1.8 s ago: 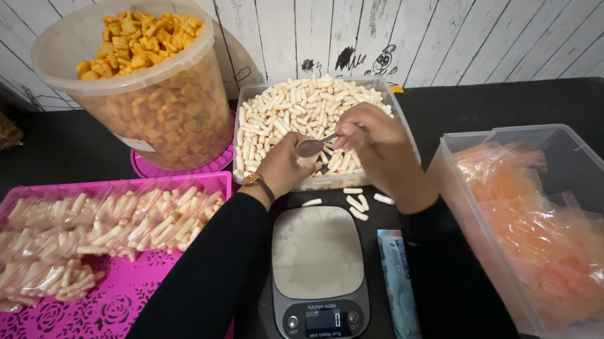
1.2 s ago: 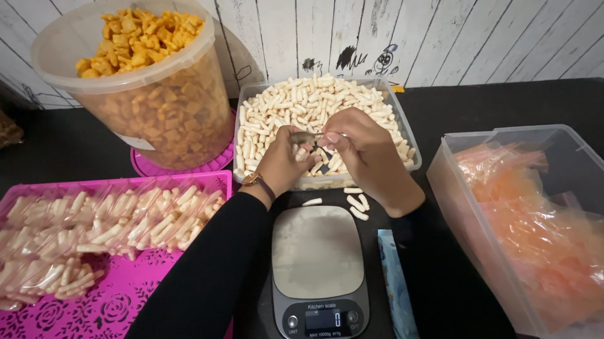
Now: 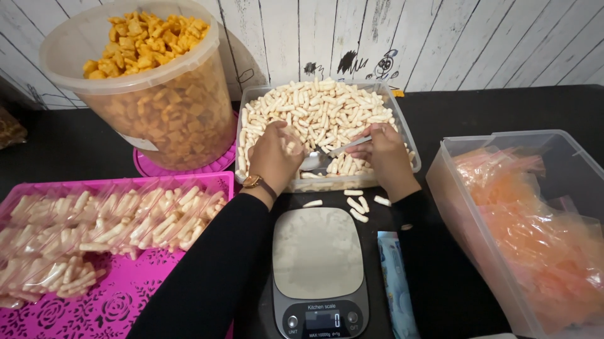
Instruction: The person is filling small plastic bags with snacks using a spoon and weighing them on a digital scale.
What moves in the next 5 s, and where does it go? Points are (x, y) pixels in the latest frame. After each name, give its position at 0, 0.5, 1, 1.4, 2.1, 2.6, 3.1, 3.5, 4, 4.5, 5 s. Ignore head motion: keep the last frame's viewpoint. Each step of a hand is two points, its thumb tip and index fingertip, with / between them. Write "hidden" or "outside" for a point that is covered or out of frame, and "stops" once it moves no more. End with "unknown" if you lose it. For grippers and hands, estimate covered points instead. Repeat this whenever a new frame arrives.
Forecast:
metal spoon: (340, 150) (342, 148) (347, 142) (361, 129) (343, 128) (346, 119) (343, 126) (335, 134) (336, 133) (328, 135) (335, 128)
small clear plastic bag of white snack sticks: (290, 146) (296, 148) (294, 144) (301, 149) (304, 148) (304, 147) (303, 145) (302, 148) (303, 151) (298, 152) (303, 150)
left hand: (304, 152)/(284, 127) (314, 158)/(287, 128) (310, 149)/(288, 127) (323, 165)/(299, 129) (318, 160)/(300, 131) (316, 157)/(300, 124) (315, 158)/(300, 125) (316, 159)/(300, 126) (312, 171)/(302, 128) (320, 165)/(296, 128) (306, 163)/(299, 125)
right hand: (378, 124)/(367, 132) (374, 126)/(362, 136) (385, 125)/(377, 130) (422, 108)/(406, 115) (380, 105)/(367, 117) (389, 104)/(370, 114) (371, 113)/(358, 124) (357, 120)/(347, 130) (360, 116)/(349, 127) (358, 120)/(345, 130) (365, 113)/(352, 126)

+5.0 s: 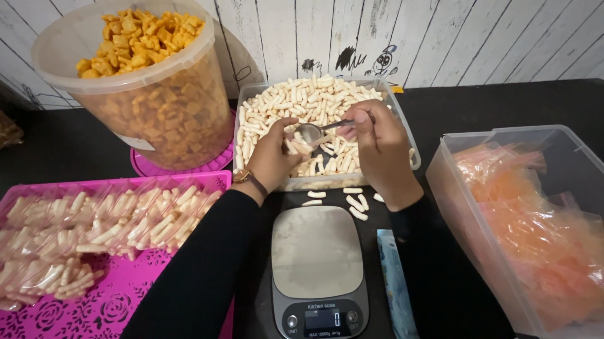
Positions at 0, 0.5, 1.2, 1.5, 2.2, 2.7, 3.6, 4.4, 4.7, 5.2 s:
metal spoon: (332, 125) (335, 125) (344, 121) (332, 131) (329, 130) (346, 115) (335, 168) stops
small clear plastic bag of white snack sticks: (301, 148) (307, 157) (306, 156) (304, 158) (302, 157) (300, 156) (311, 154) (321, 160) (317, 156) (315, 217)
left hand: (304, 160)/(296, 122) (293, 150)/(300, 135) (292, 144)/(298, 140) (294, 139)/(298, 137) (291, 140)/(295, 138) (287, 137)/(293, 136) (300, 138)/(307, 128) (315, 147)/(315, 145) (308, 140)/(310, 136) (304, 191)/(308, 185)
right hand: (362, 110)/(349, 123) (366, 106)/(353, 118) (382, 100)/(365, 114) (358, 111)/(347, 124) (359, 114)/(347, 127) (385, 101)/(369, 112) (338, 154)/(343, 140) (329, 151)/(327, 148) (331, 145)/(328, 139) (337, 197)/(328, 187)

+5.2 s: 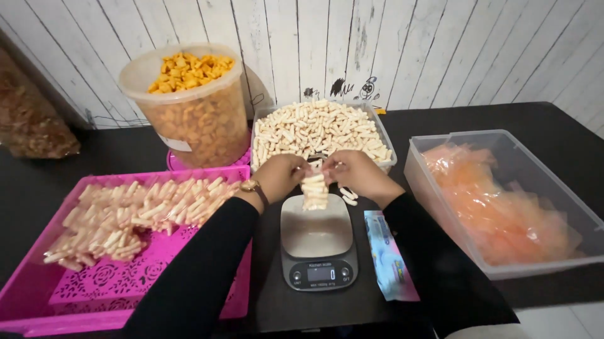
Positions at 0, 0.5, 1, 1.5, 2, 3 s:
small clear plastic bag of white snack sticks: (314, 191) (316, 219) (311, 223) (312, 220) (307, 211) (139, 240)
left hand: (305, 173)/(309, 170) (310, 201)/(313, 199) (294, 195)/(296, 188) (298, 201)/(302, 190) (298, 193)/(301, 191) (131, 231)/(130, 229)
right hand: (330, 175)/(323, 168) (332, 206)/(327, 202) (351, 194)/(347, 189) (334, 200)/(333, 200) (312, 194)/(309, 190) (153, 241)/(146, 246)

